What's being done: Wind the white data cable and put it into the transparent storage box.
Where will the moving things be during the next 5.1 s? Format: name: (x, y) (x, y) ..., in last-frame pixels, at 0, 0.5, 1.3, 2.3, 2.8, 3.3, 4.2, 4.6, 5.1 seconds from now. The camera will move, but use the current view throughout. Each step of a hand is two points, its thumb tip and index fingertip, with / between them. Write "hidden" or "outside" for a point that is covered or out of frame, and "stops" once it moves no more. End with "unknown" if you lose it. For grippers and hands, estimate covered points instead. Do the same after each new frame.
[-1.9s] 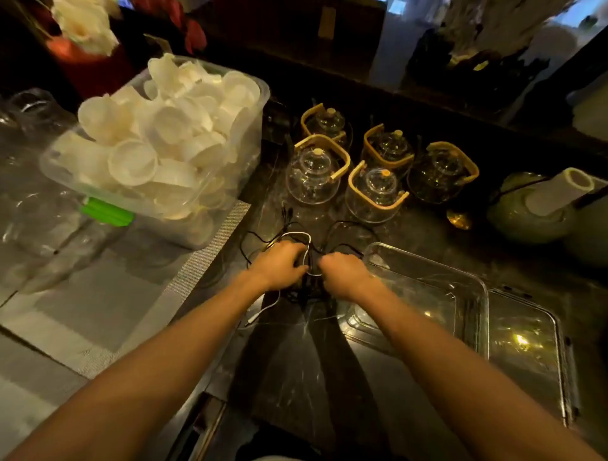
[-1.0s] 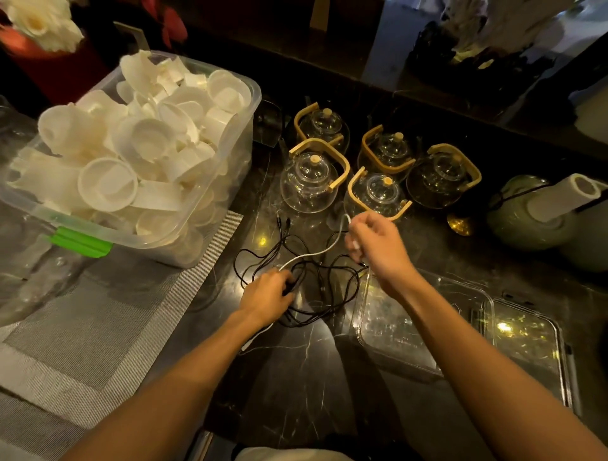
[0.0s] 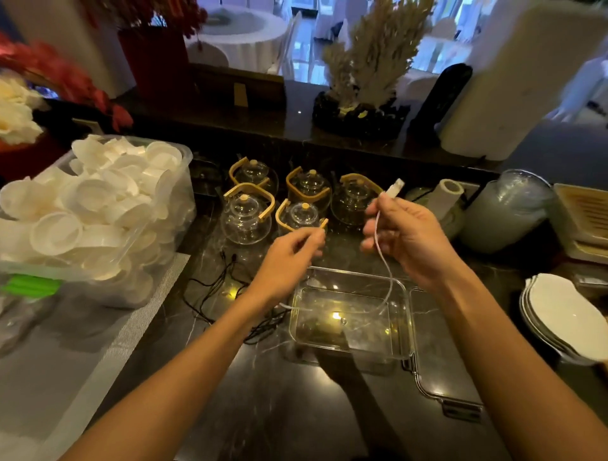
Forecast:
white data cable: (389, 280) (350, 350) (361, 256) (353, 292) (353, 292) (351, 317) (355, 275) (357, 275) (360, 279)
left hand: (327, 228)/(338, 231) (368, 232)/(388, 245) (355, 250)/(383, 288) (380, 272)/(355, 289) (353, 267)/(344, 286) (355, 270)/(351, 297) (343, 259)/(347, 267) (347, 254)/(347, 266) (345, 259)/(355, 272)
right hand: (380, 200)/(364, 216) (357, 265)/(366, 288) (372, 237)/(377, 249) (365, 301)/(354, 306) (357, 306)/(362, 310) (362, 280)/(363, 281) (353, 304)/(350, 305) (361, 300)/(352, 297) (375, 292)/(365, 290)

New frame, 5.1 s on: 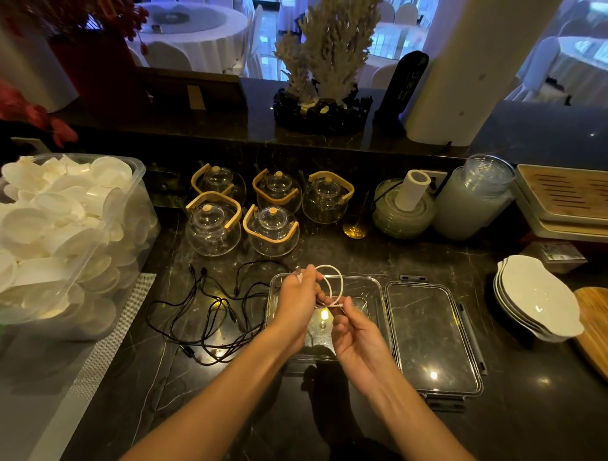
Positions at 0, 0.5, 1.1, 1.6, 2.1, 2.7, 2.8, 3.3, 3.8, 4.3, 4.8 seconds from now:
white data cable: (328, 286) (337, 296) (339, 297) (333, 297) (326, 301) (338, 318) (332, 321) (317, 313) (310, 303) (310, 309) (303, 312)
left hand: (312, 267)/(323, 279) (326, 271)/(330, 292) (331, 295)/(330, 312) (325, 295)/(330, 308) (319, 294)/(332, 311) (323, 302)/(330, 326) (323, 301)/(326, 325) (313, 309)/(311, 309) (301, 301)/(304, 302) (293, 304)/(298, 296) (290, 280)/(299, 279)
right hand: (344, 298)/(334, 297) (333, 302)/(328, 304) (346, 299)/(348, 287) (341, 304)/(343, 291) (329, 311)/(328, 303) (361, 300)/(364, 296) (351, 304)/(353, 300) (327, 303)/(325, 310) (310, 299)/(313, 306) (310, 305)/(317, 305) (333, 312)/(329, 311)

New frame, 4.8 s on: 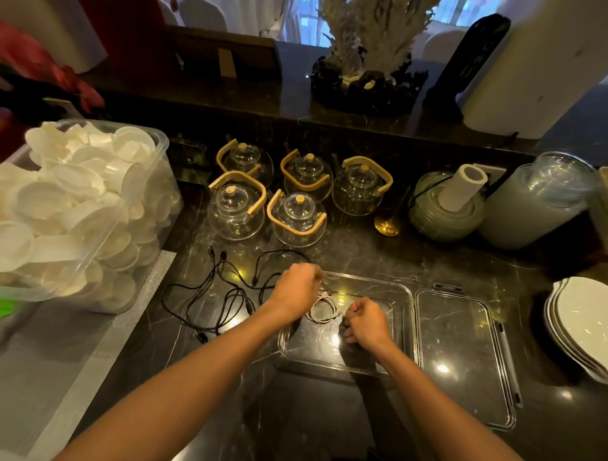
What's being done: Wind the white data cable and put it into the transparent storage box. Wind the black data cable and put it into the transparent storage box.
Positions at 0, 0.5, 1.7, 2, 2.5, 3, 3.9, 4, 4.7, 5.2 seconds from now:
thick black data cable: (239, 304) (239, 304) (238, 257) (285, 267) (359, 319) (334, 335) (327, 322) (333, 328) (342, 311) (337, 291)
left hand: (313, 279)/(322, 278) (230, 290)/(221, 277) (229, 284)/(241, 297) (287, 272)/(306, 287) (334, 290)/(342, 327) (336, 265)/(350, 316) (325, 233)/(374, 250) (324, 228)/(377, 247) (349, 275)/(373, 280) (338, 240)/(372, 236)
right hand: (354, 315)/(350, 313) (306, 288)/(303, 288) (270, 197)/(266, 221) (295, 246)/(311, 274) (404, 214)/(366, 246) (333, 276)/(328, 299) (329, 332)/(345, 369) (343, 347)/(358, 370) (356, 263)/(357, 289) (351, 332)/(375, 372)

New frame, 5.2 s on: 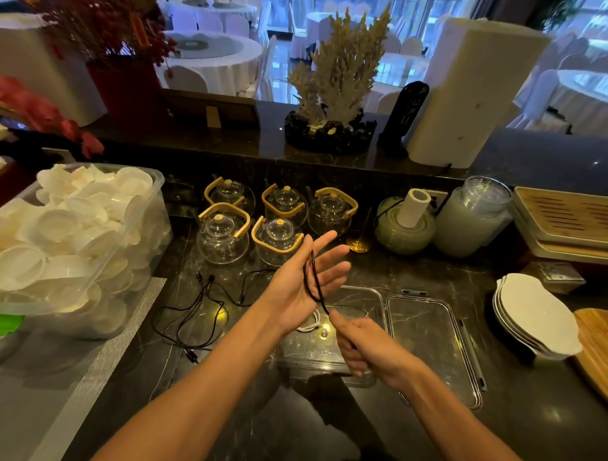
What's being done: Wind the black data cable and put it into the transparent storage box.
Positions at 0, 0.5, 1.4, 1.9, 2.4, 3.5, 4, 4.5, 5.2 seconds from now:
thick black data cable: (314, 283) (325, 322) (335, 293) (334, 308) (324, 302) (337, 307) (335, 323) (338, 320) (342, 320)
left hand: (312, 238)/(339, 237) (337, 290)/(355, 316) (330, 258)/(317, 285) (321, 269)/(341, 295) (299, 270)/(312, 287) (323, 275)/(334, 298) (326, 298)/(331, 324) (341, 291)/(334, 314) (339, 314)/(333, 320)
right hand: (328, 314)/(350, 347) (341, 277)/(351, 296) (339, 316)/(333, 319) (355, 310)/(346, 309) (328, 324)/(329, 325) (341, 319)/(334, 298) (351, 309)/(349, 306) (352, 314)/(345, 313) (354, 325)/(359, 317)

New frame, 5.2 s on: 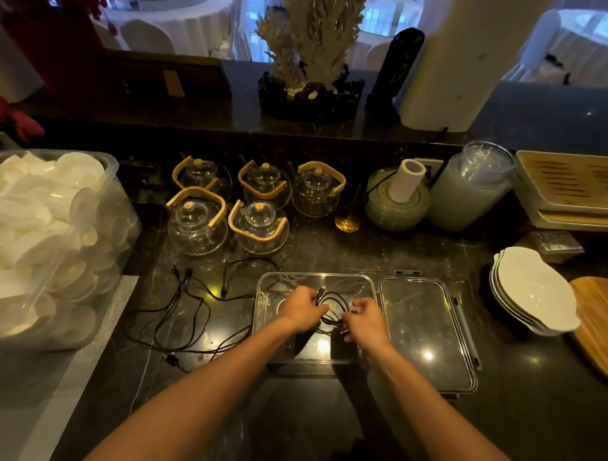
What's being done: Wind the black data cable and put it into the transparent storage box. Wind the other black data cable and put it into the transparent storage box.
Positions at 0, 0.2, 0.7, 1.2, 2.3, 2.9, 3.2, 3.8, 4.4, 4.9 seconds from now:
thin black data cable: (171, 319) (171, 319) (171, 319) (171, 319) (180, 331) (183, 325) (215, 348) (295, 313) (319, 322) (305, 329)
left hand: (329, 305)/(321, 313) (327, 307)/(322, 316) (328, 305)/(317, 312) (323, 300)/(323, 308) (179, 356)/(163, 372) (177, 317)/(176, 335) (224, 280)/(230, 295) (297, 264)/(314, 257) (315, 270)/(330, 264) (299, 250)/(338, 254)
right hand: (345, 315)/(350, 305) (347, 311)/(352, 301) (346, 310)/(350, 297) (346, 316)/(340, 306) (204, 367)/(204, 351) (194, 351)/(194, 355) (209, 330)/(210, 348) (291, 333)/(292, 358) (316, 336)/(343, 359) (302, 342)/(323, 373)

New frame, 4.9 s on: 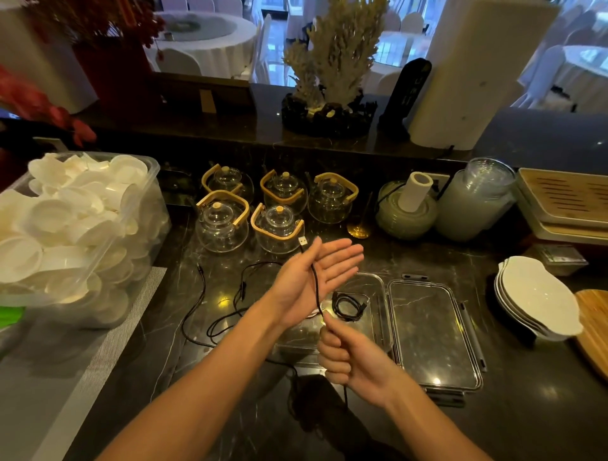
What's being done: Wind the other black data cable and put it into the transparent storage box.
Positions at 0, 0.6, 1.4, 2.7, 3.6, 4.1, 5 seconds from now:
thin black data cable: (321, 314) (342, 325) (311, 302) (326, 329) (326, 327) (318, 306) (321, 325)
left hand: (320, 237)/(353, 243) (329, 277)/(350, 305) (306, 236)/(317, 226) (318, 273)/(348, 297) (331, 296)/(352, 325) (313, 261)/(330, 254) (327, 293)/(349, 314)
right hand: (319, 319)/(338, 346) (329, 272)/(331, 295) (309, 289)/(297, 325) (325, 304)/(314, 315) (340, 290)/(337, 310) (321, 326)/(320, 375) (333, 308)/(326, 315)

